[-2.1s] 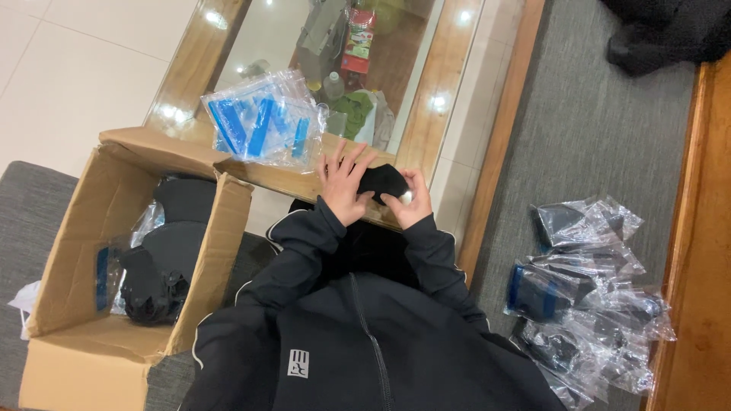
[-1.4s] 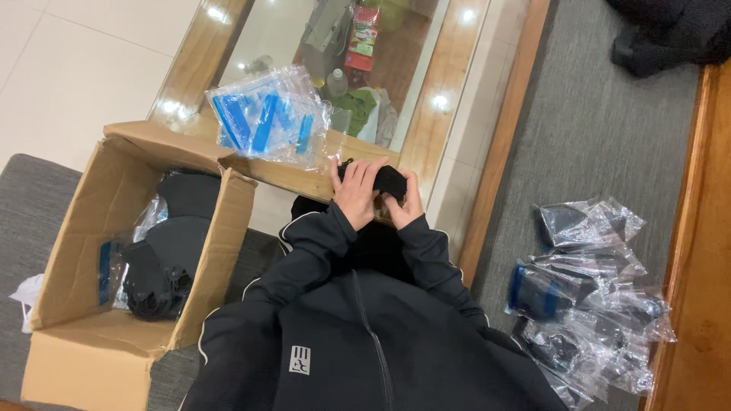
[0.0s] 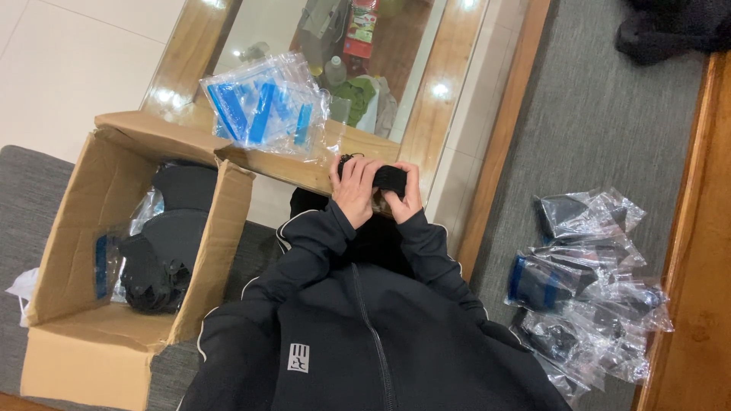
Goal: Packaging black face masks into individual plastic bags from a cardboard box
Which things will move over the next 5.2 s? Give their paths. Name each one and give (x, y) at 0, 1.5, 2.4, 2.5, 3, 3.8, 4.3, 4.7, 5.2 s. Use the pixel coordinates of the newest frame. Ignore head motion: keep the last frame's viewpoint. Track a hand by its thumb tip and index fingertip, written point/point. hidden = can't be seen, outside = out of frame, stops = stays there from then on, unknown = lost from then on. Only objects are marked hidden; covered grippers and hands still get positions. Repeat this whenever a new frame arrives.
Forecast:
stack of black face masks: (380, 176) (371, 188) (365, 182) (369, 182) (393, 173) (380, 176) (375, 182) (379, 178) (386, 181)
clear plastic bag with blue strip: (318, 127) (318, 127) (318, 127) (318, 127) (324, 137) (322, 147) (330, 148) (333, 135) (330, 150)
left hand: (369, 185)/(382, 163) (371, 178)/(346, 148) (352, 165)/(341, 152) (355, 165)/(344, 152) (347, 177)/(333, 151) (344, 170)/(343, 170) (345, 162)/(343, 161) (354, 167)/(353, 163) (366, 179)/(370, 170)
right hand: (388, 189)/(395, 165) (378, 191)/(382, 180) (371, 187)/(375, 183) (374, 187)/(376, 182) (400, 176)/(407, 174) (381, 179)/(400, 166) (373, 188)/(383, 174) (376, 182)/(384, 169) (385, 177)/(390, 169)

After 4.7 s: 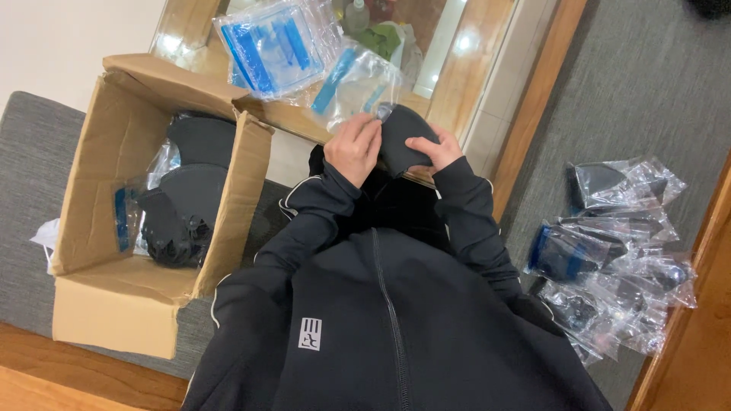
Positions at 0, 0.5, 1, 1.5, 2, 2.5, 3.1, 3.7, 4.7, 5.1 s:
stack of black face masks: (404, 139) (411, 143) (403, 146) (407, 149) (409, 148) (403, 154) (410, 152) (412, 153) (409, 151) (397, 144)
clear plastic bag with blue strip: (359, 89) (354, 106) (355, 116) (371, 114) (381, 109) (378, 113) (362, 117) (369, 110) (371, 112) (376, 115)
left hand: (380, 127)/(379, 122) (393, 140)/(398, 131) (387, 138)/(385, 119) (400, 152)/(411, 137) (404, 163)/(411, 151) (390, 156)/(367, 128) (390, 152)/(368, 115) (398, 164)/(390, 126) (392, 150)/(370, 103) (391, 156)/(371, 113)
right hand: (402, 143)/(410, 130) (411, 139)/(416, 130) (408, 140)/(414, 136) (412, 141)/(416, 137) (416, 137)/(420, 136) (411, 141)/(418, 139) (420, 139)/(423, 137) (420, 149)/(424, 141) (417, 153)/(420, 130) (415, 145)/(421, 138)

